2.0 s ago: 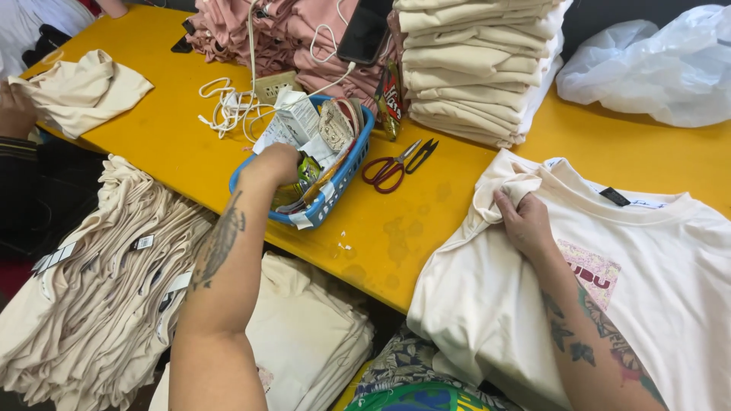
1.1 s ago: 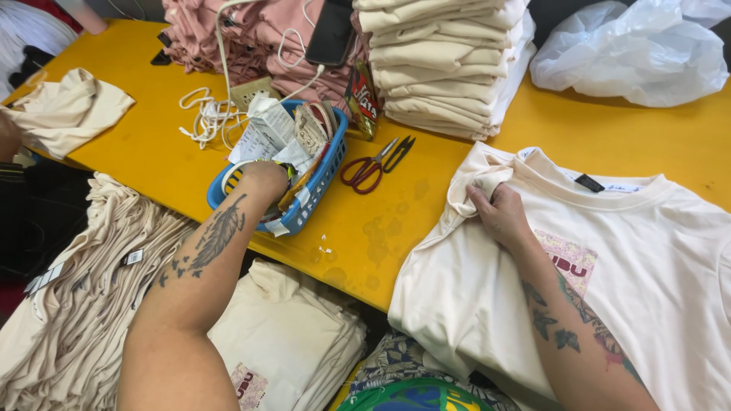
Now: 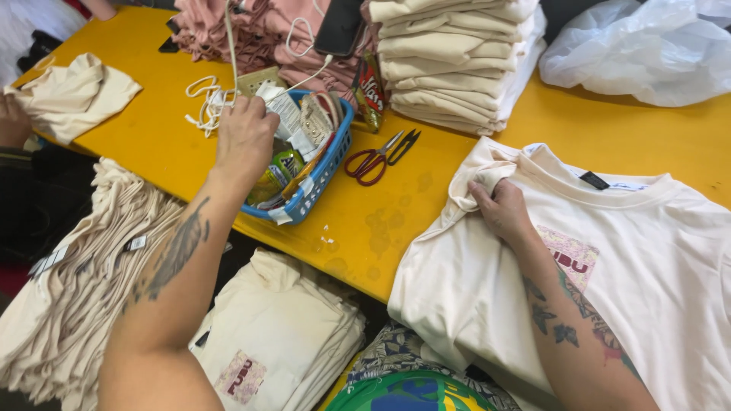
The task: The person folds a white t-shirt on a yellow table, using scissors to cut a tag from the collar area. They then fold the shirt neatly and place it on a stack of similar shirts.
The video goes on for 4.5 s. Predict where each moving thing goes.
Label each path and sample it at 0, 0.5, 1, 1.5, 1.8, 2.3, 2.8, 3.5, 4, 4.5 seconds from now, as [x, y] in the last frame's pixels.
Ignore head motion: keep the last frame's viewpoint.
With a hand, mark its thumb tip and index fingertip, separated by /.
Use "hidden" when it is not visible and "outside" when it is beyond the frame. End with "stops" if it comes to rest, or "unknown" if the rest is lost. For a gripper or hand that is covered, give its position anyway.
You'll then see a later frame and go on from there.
white FUBU t-shirt: [562, 277] [568, 282] [565, 285] [569, 279] [571, 278] [568, 280] [572, 281] [551, 293] [529, 278] [541, 290]
left hand: [268, 125]/[270, 125] [450, 407]/[483, 403] [392, 219]/[411, 188] [452, 182]/[447, 187] [438, 153]/[438, 183] [430, 162]/[417, 178] [400, 178]/[398, 176] [518, 269]/[528, 261] [569, 315]/[560, 302] [593, 336]/[628, 341]
right hand: [475, 183]/[478, 189] [483, 188]/[473, 193] [473, 201]/[476, 178] [473, 195]/[474, 187] [501, 163]/[487, 185] [472, 188]/[470, 197] [480, 226]/[471, 204] [670, 305]/[662, 287] [624, 274]/[613, 274] [632, 294]/[601, 304]

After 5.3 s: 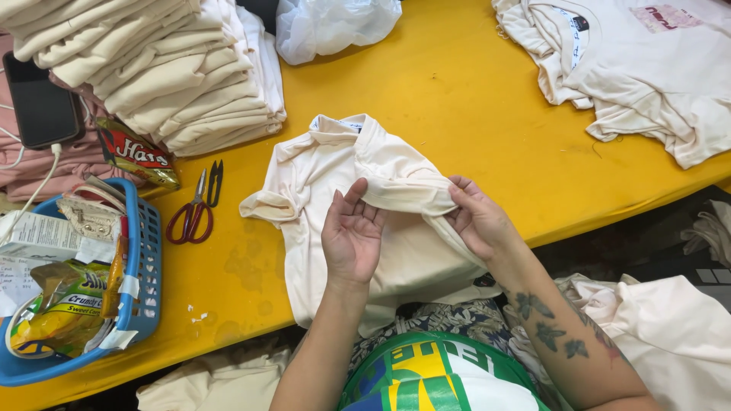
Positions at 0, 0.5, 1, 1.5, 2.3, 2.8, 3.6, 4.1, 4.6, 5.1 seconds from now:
white FUBU t-shirt: [368, 226] [369, 227] [366, 228] [365, 231] [393, 224] [398, 220] [393, 223] [397, 223] [397, 215] [397, 215]
left hand: [338, 193]/[359, 180] [315, 208]/[345, 202] [326, 199]/[359, 228] [328, 219]/[364, 194] [253, 206]/[242, 195] [252, 207]/[247, 202] [259, 208]/[257, 203] [262, 204]/[256, 201] [221, 238]/[253, 215] [256, 347]/[265, 349]
right hand: [451, 187]/[450, 178] [451, 184]/[444, 167] [466, 175]/[423, 181] [480, 179]/[460, 222] [366, 196]/[367, 177] [306, 225]/[309, 221] [347, 76]/[354, 71] [360, 186]/[358, 183] [248, 362]/[249, 364] [289, 350]/[290, 352]

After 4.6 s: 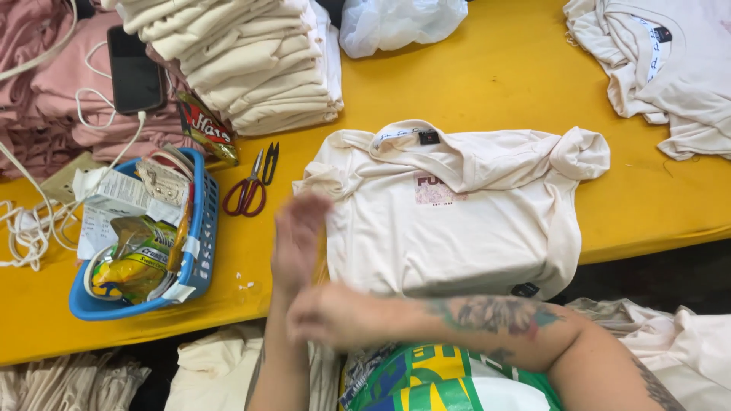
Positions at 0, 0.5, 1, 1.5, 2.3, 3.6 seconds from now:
left hand: [278, 215]/[310, 197] [288, 327]/[296, 330] [288, 344]/[304, 329] [296, 277]/[304, 256] [322, 206]/[306, 193] [278, 210]/[307, 178]
right hand: [292, 336]/[292, 338] [319, 335]/[320, 337] [375, 256]/[363, 230] [390, 303]/[365, 272] [350, 186]/[351, 172] [415, 164]/[386, 192]

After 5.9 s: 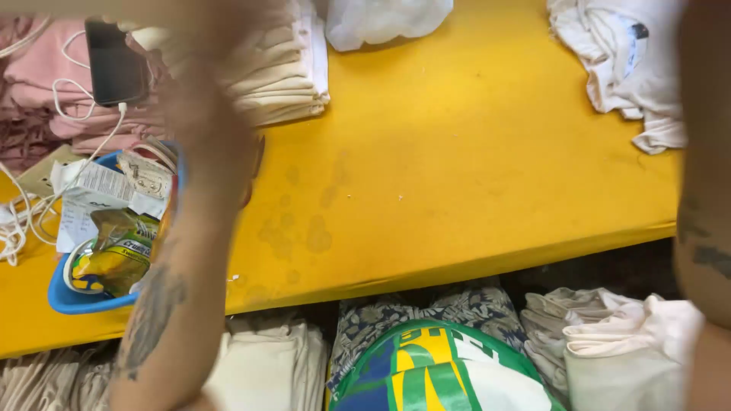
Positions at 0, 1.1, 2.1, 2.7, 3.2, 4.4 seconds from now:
white FUBU t-shirt: hidden [402, 129] [408, 153] [404, 148] [404, 146] [409, 160]
left hand: [206, 100]/[203, 63] [240, 72]/[219, 38] [277, 210]/[279, 200] [234, 175]/[238, 167] [216, 180]/[238, 166] [265, 247]/[262, 223]

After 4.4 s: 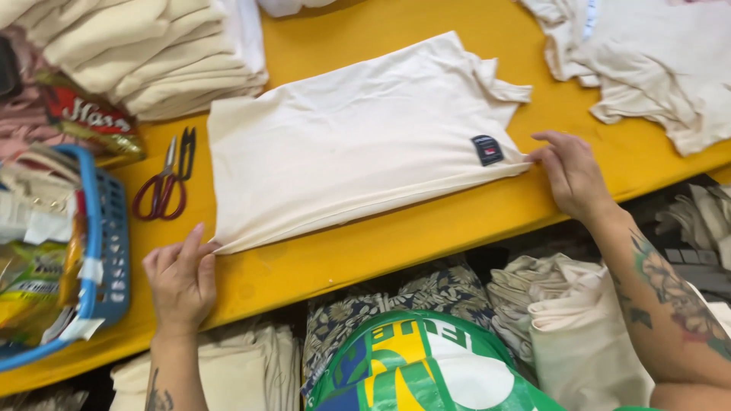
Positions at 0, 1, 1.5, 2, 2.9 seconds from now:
white FUBU t-shirt: [360, 143] [374, 229] [374, 225] [347, 89] [375, 183]
left hand: [209, 254]/[202, 227] [239, 247]/[237, 245] [158, 163]/[145, 149] [102, 158]/[113, 145] [277, 156]/[268, 135]
right hand: [545, 153]/[533, 140] [495, 193]/[502, 187] [549, 99]/[556, 55] unknown

